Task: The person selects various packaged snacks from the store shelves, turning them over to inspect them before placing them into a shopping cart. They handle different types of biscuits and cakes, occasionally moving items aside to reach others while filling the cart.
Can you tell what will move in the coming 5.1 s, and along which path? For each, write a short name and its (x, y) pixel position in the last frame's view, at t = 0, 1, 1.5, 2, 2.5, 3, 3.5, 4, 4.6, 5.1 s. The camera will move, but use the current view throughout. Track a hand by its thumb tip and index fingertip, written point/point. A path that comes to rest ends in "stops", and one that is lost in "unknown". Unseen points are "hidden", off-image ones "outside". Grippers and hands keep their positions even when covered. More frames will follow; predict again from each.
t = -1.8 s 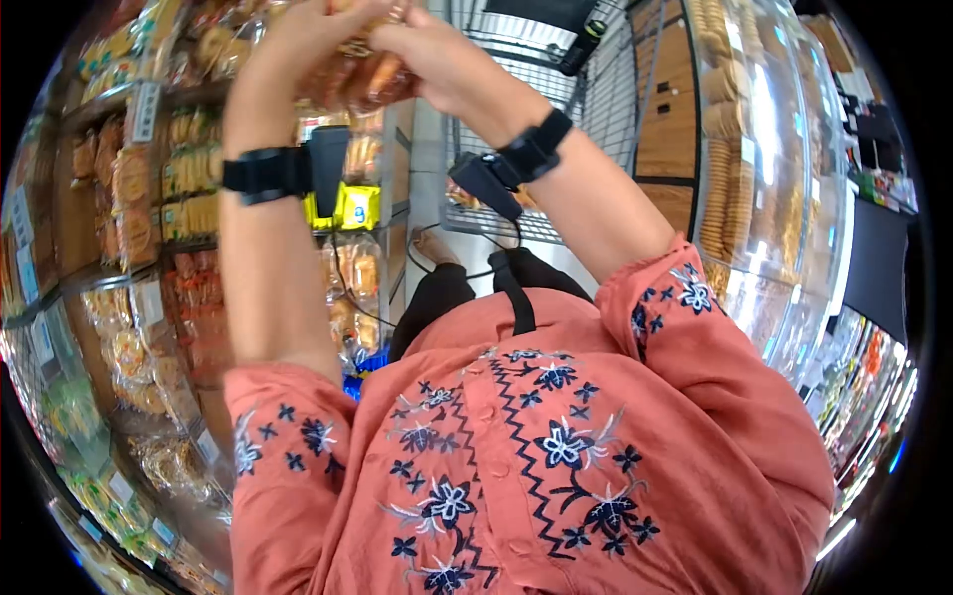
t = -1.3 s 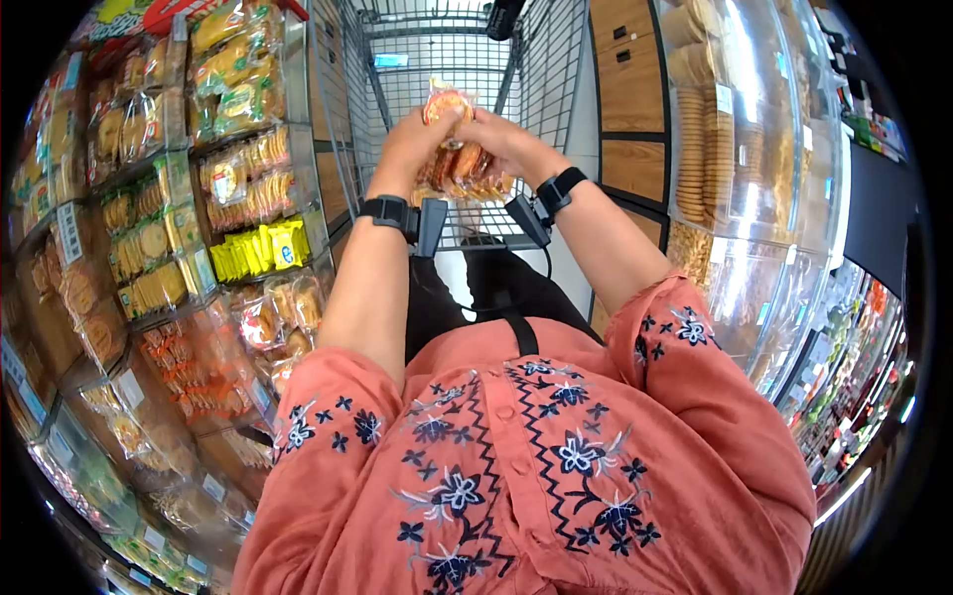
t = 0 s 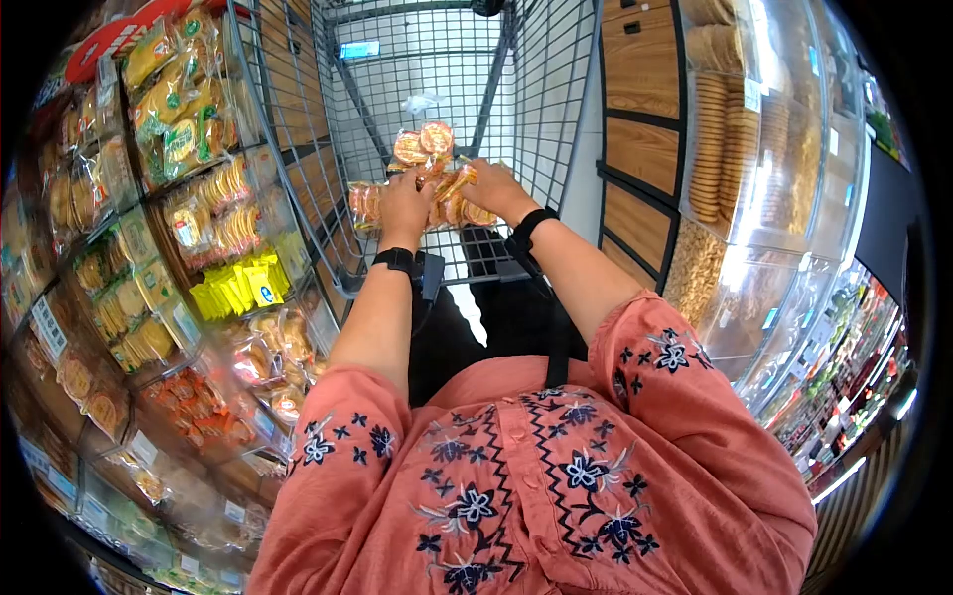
bunch of wrapped round biscuits: (435, 167) (420, 150) stops
bunch of wrapped round biscuits: hidden hidden (41, 424) (41, 424) (39, 404) (34, 385) (36, 376) (32, 380) (38, 410) (385, 140)
left hand: (433, 185)/(417, 171) (166, 307)/(142, 277) (67, 412)/(60, 404) (37, 335)/(32, 329) (39, 342)/(33, 335) (47, 326)/(23, 341) (44, 337)/(25, 349) (43, 362)/(23, 361) (52, 401)/(17, 362) (394, 172)/(362, 118)
right hand: (465, 188)/(475, 168) (393, 178)/(396, 174) (232, 294)/(240, 278) (231, 320)/(241, 301) (243, 311)/(252, 295) (240, 311)/(250, 296) (256, 301)/(263, 289) (275, 291)/(278, 284) (379, 197)/(383, 194) (555, 162)/(568, 155)

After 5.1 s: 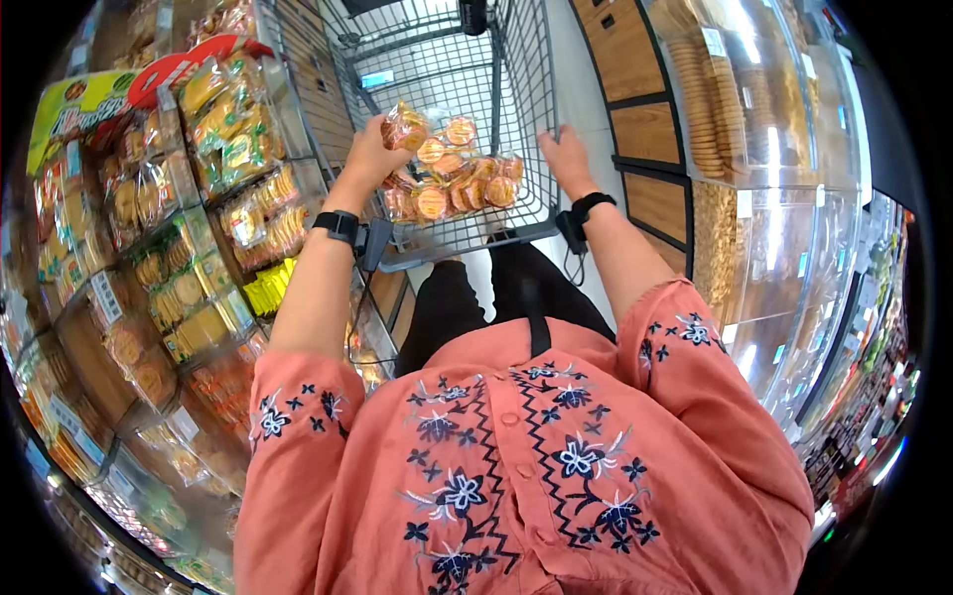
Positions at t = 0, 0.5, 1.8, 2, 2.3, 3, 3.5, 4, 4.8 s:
bunch of wrapped round biscuits: (404, 131) (402, 153) (388, 142) (388, 143) (388, 143) (388, 143) hidden hidden hidden
stack of wrapped round biscuits: hidden hidden hidden hidden hidden (116, 354) (118, 347) (117, 367) (144, 388)
left hand: (413, 151)/(384, 117) (411, 161)/(387, 148) (395, 174)/(381, 168) (389, 171)/(372, 160) (183, 249)/(163, 236) (110, 360)/(101, 344) (116, 350)/(115, 339) (108, 364)/(109, 356) (127, 402)/(121, 364)
right hand: (546, 131)/(559, 127) (543, 134)/(543, 143) (536, 131)/(533, 138) (537, 132)/(534, 134) (542, 127)/(547, 125) (206, 219)/(214, 192) (211, 301)/(214, 286) (203, 318)/(207, 306) (128, 386)/(136, 363)

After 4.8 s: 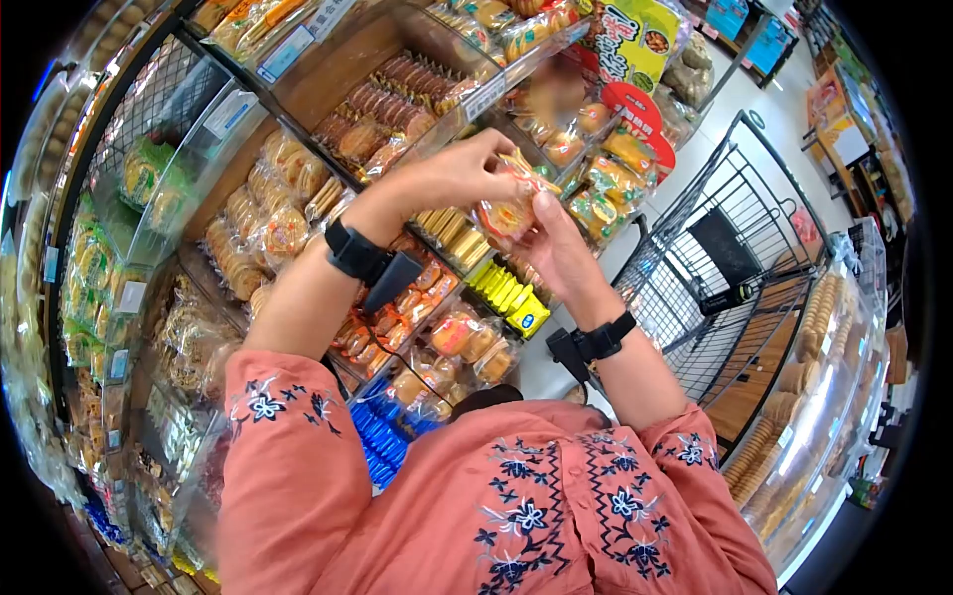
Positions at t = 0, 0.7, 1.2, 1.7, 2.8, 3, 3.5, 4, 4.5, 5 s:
stack of wrapped round biscuits: (509, 202) (606, 255) (627, 267) (645, 274) (679, 286) (678, 283) (682, 294) (723, 349) (689, 371) (663, 378)
stack of wrapped round biscuits: (368, 144) (368, 144) (371, 168) (396, 153) (386, 129) (376, 117) (652, 230) (687, 307) (680, 353) (651, 364)
left hand: (525, 187)/(509, 157) (404, 150)/(387, 146) (396, 157)/(388, 137) (396, 144)/(392, 140) (381, 117)/(374, 99) (367, 103)/(362, 78) (602, 194)/(611, 145) (680, 283)/(676, 274) (680, 343)/(678, 341) (661, 352)/(645, 347)
right hand: (544, 192)/(515, 181) (649, 238)/(607, 219) (667, 254)/(630, 234) (679, 269)/(643, 246) (713, 288)/(676, 261) (707, 284)/(674, 259) (714, 289)/(677, 264) (747, 350)/(725, 329) (706, 366)/(690, 357) (679, 370)/(666, 362)

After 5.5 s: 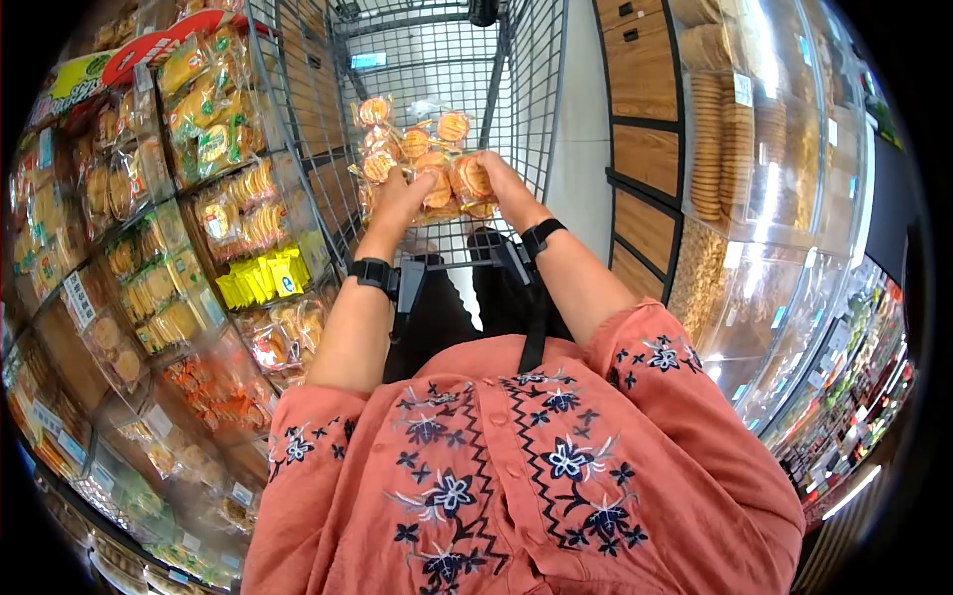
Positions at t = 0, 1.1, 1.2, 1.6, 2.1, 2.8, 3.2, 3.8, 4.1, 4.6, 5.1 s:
stack of wrapped round biscuits: (472, 180) (482, 196) (481, 195) (475, 200) (471, 215) stops
stack of wrapped round biscuits: (432, 187) (449, 205) (448, 205) (449, 208) (438, 213) stops
left hand: (433, 175)/(412, 170) (454, 224)/(446, 209) (453, 220)/(443, 204) (452, 220)/(443, 199) (313, 270)/(290, 239) (98, 386)/(97, 386) (106, 378)/(108, 382) (98, 386)/(93, 383) (120, 372)/(113, 368) (121, 374)/(119, 385) (125, 382)/(122, 383)
right hand: (479, 153)/(458, 162) (486, 205)/(494, 195) (487, 203)/(496, 195) (489, 207)/(498, 205) (476, 180)/(491, 179) (260, 290)/(270, 270) (260, 311)/(269, 292) (254, 315)/(263, 295) (254, 313)/(263, 293) (260, 306)/(269, 288) (269, 300)/(278, 285)

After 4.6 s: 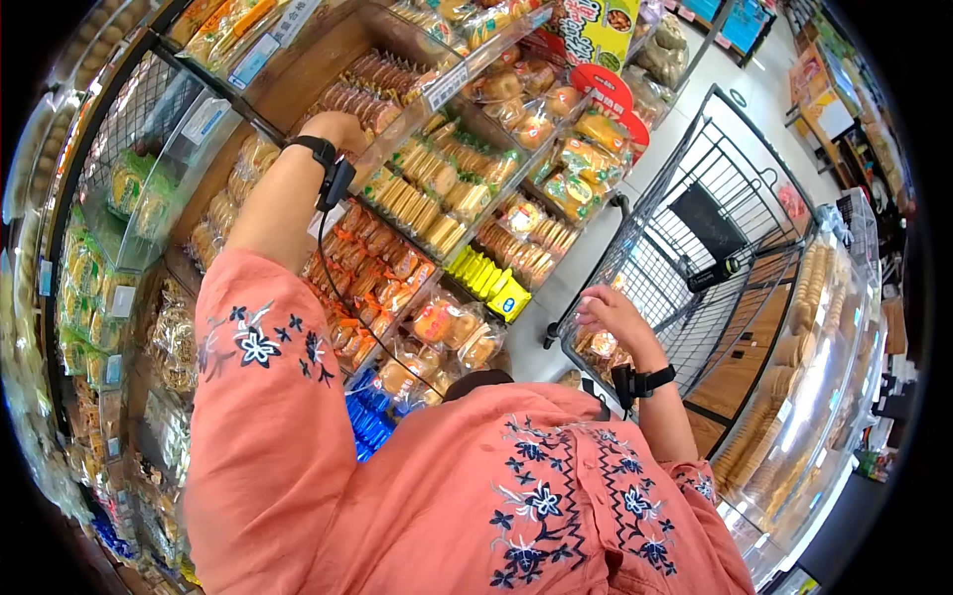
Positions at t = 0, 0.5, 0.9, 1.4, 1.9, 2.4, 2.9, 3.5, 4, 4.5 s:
stack of wrapped round biscuits: (351, 152) (349, 154) (356, 151) (354, 70) (641, 320) (605, 337) (595, 343) stops
left hand: (363, 154)/(337, 151) (365, 161)/(342, 154) (359, 155)/(346, 154) (369, 76)/(363, 55) (658, 341)/(651, 310) (619, 359)/(606, 322) (607, 340)/(606, 309) (389, 78)/(358, 55) (392, 116)/(367, 115) (401, 120)/(371, 117)
right hand: (588, 300)/(582, 298) (591, 305)/(584, 303) (596, 311)/(590, 311) (646, 313)/(636, 310) (673, 356)/(664, 354) (615, 349)/(613, 339) (621, 348)/(616, 354) (655, 325)/(644, 319) (638, 324)/(627, 321) (630, 324)/(620, 324)

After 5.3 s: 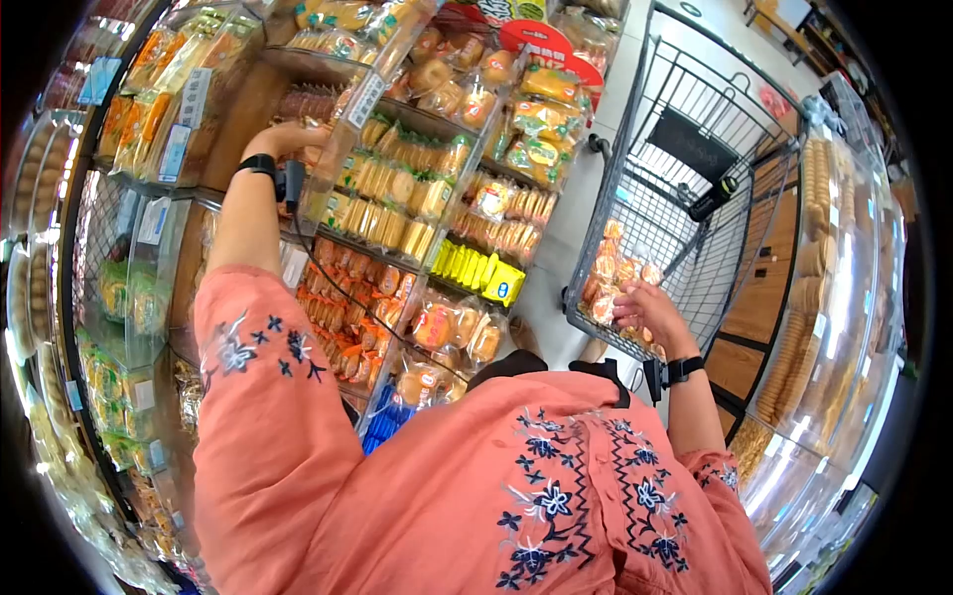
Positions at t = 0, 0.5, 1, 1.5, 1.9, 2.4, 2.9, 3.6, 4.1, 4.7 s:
stack of wrapped round biscuits: (310, 146) (344, 85) (646, 315) (646, 322) (640, 322) (631, 320) stops
left hand: (328, 138)/(311, 151) (358, 80)/(327, 51) (666, 313)/(638, 284) (655, 331)/(633, 296) (630, 341)/(627, 305) (609, 260)/(589, 223) (328, 85)/(305, 76) (354, 79)/(350, 93) (356, 95)/(343, 94) (345, 134)/(324, 123)
right hand: (629, 287)/(621, 291) (689, 286)/(680, 286) (691, 316)/(680, 320) (660, 328)/(656, 312) (654, 336)/(652, 327) (661, 328)/(658, 319) (673, 317)/(673, 313) (680, 323)/(678, 320) (676, 315)/(673, 314) (675, 324)/(671, 323)

